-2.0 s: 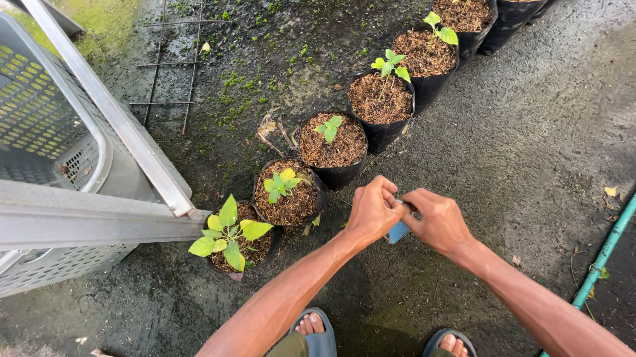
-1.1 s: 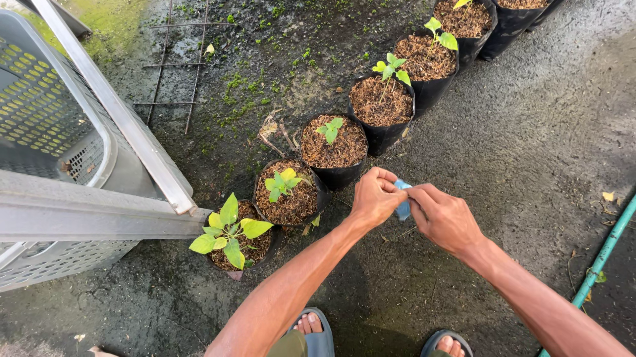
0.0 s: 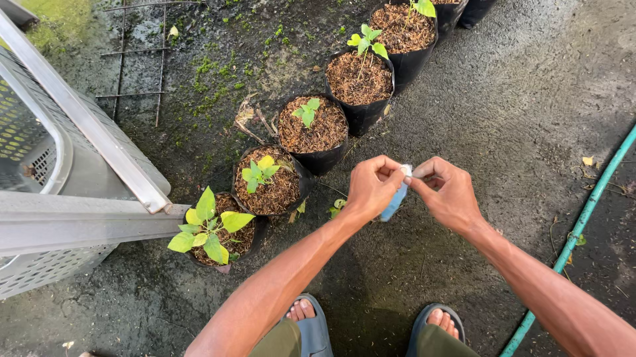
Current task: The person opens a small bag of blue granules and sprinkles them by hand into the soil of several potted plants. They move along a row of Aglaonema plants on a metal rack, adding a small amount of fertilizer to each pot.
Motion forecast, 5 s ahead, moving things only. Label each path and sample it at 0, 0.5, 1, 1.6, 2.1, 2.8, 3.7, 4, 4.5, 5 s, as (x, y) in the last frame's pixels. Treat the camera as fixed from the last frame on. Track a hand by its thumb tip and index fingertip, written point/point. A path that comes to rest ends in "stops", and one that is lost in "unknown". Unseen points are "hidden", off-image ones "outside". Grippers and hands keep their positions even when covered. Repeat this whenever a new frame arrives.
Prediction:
left hand: (405, 172)/(403, 173) (391, 178)/(395, 176) (396, 173)/(384, 182) (387, 179)/(385, 181) (385, 173)/(385, 182) (391, 184)/(387, 181) (385, 189)/(381, 185) (376, 184)/(375, 183) (381, 191)/(376, 187) (387, 207)/(371, 194)
right hand: (408, 179)/(415, 178) (414, 178)/(414, 194) (394, 185)/(400, 187) (395, 184)/(390, 185) (394, 189)/(394, 190) (398, 182)/(396, 187) (402, 193)/(406, 179) (401, 186)/(395, 187) (405, 187)/(398, 184) (390, 206)/(389, 197)

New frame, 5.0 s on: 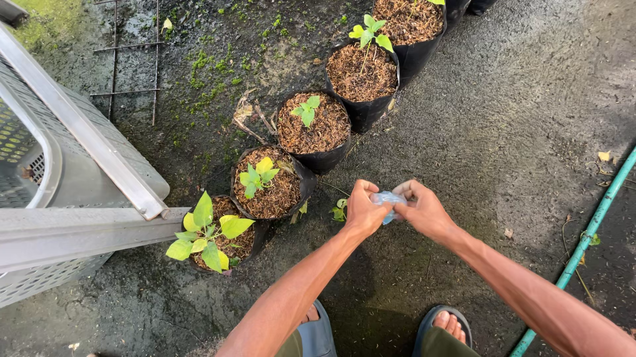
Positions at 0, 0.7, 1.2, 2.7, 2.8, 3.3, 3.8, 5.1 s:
left hand: (391, 205)/(375, 191) (380, 187)/(378, 187) (377, 188)/(378, 186) (385, 199)/(378, 203) (382, 197)/(377, 202) (385, 195)/(382, 203) (391, 201)/(386, 207) (368, 179)/(366, 188)
right hand: (394, 204)/(394, 194) (408, 197)/(401, 203) (401, 195)/(396, 193) (397, 204)/(394, 195) (397, 206)/(390, 198) (400, 203)/(388, 199) (395, 205)/(395, 198) (399, 209)/(393, 199)

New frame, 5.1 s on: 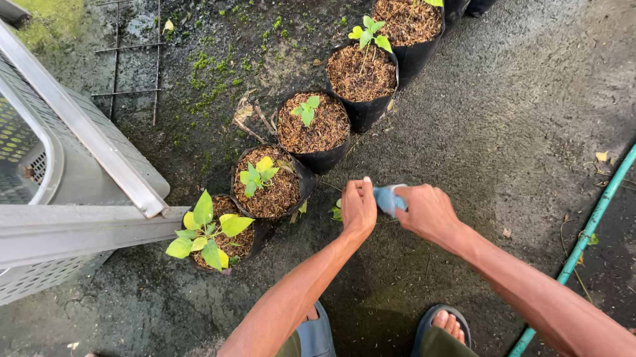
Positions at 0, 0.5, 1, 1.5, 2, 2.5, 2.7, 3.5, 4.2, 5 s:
small plastic bag of blue granules: (388, 199) (389, 202) (402, 194) (414, 188) (409, 191) (391, 199) (388, 201) (395, 202) (392, 200) (393, 208)
left hand: (367, 179)/(366, 187) (371, 178)/(369, 187) (405, 199)/(378, 192) (396, 197)/(376, 190) (394, 198)/(384, 192) (390, 205)/(371, 198) (380, 205)/(374, 202) (387, 196)/(381, 188) (378, 194)/(381, 191) (391, 204)/(380, 194)
right hand: (399, 209)/(393, 199) (400, 211)/(398, 194) (416, 189)/(416, 175) (454, 174)/(453, 169) (429, 189)/(430, 185) (391, 234)/(386, 222) (386, 236)/(381, 226) (401, 197)/(405, 198) (409, 199)/(397, 206) (404, 195)/(396, 202)

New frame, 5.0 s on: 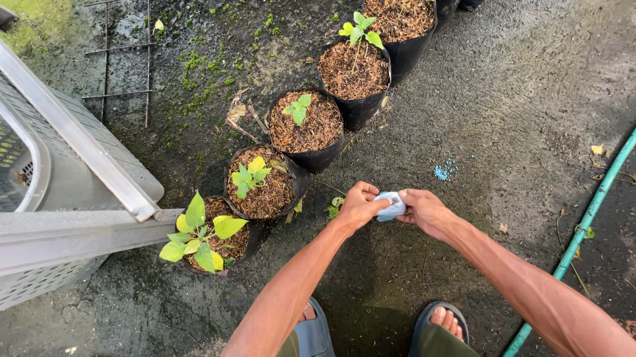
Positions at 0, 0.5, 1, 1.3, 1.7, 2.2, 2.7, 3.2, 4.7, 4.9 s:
left hand: (388, 202)/(376, 192) (386, 195)/(388, 196) (386, 202)/(363, 197) (377, 193)/(379, 193) (376, 193)/(374, 190) (390, 201)/(369, 190) (380, 206)/(366, 199) (384, 205)/(377, 199) (376, 179)/(370, 185) (375, 181)/(370, 189)
right hand: (401, 193)/(392, 200) (394, 199)/(397, 191) (399, 196)/(400, 201) (405, 197)/(399, 204) (405, 205)/(403, 204) (397, 193)/(390, 203) (400, 197)/(392, 204) (403, 196)/(394, 208) (401, 209)/(407, 204) (407, 211)/(410, 203)

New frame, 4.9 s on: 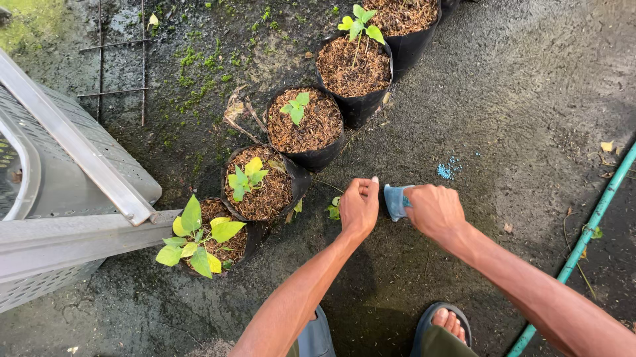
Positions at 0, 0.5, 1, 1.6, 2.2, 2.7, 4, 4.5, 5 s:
small plastic bag of blue granules: (396, 201) (395, 203) (397, 202) (404, 207) (401, 203) (400, 203) (407, 210) (413, 209) (398, 214)
left hand: (376, 180)/(371, 187) (371, 183)/(369, 192) (402, 210)/(387, 200) (395, 197)/(395, 196) (401, 194)/(374, 203) (396, 201)/(377, 205) (413, 213)/(397, 198) (405, 214)/(404, 204) (389, 199)/(389, 193)
right hand: (408, 210)/(412, 202) (404, 214)/(408, 204) (407, 213)/(407, 208) (410, 198)/(413, 196) (411, 193)/(403, 201) (413, 196)/(404, 204) (417, 210)/(416, 213) (417, 210)/(421, 210) (414, 215)/(409, 217)

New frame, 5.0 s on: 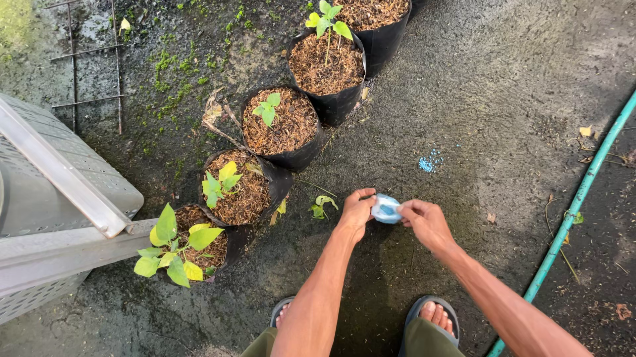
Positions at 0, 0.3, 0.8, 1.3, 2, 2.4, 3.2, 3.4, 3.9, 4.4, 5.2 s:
left hand: (376, 195)/(376, 188) (382, 198)/(377, 189) (391, 208)/(370, 198) (380, 199)/(380, 198) (384, 200)/(367, 192) (392, 208)/(369, 199) (393, 213)/(381, 197) (384, 208)/(378, 203) (384, 205)/(380, 206) (372, 192)/(367, 194) (377, 188)/(396, 206)
right hand: (401, 209)/(397, 212) (401, 216)/(403, 204) (395, 205)/(399, 203) (402, 205)/(404, 205) (392, 207)/(396, 202) (398, 208)/(404, 206) (405, 205)/(409, 206) (407, 206)/(411, 208) (398, 213)/(391, 199) (402, 206)/(391, 194) (405, 222)/(389, 214)

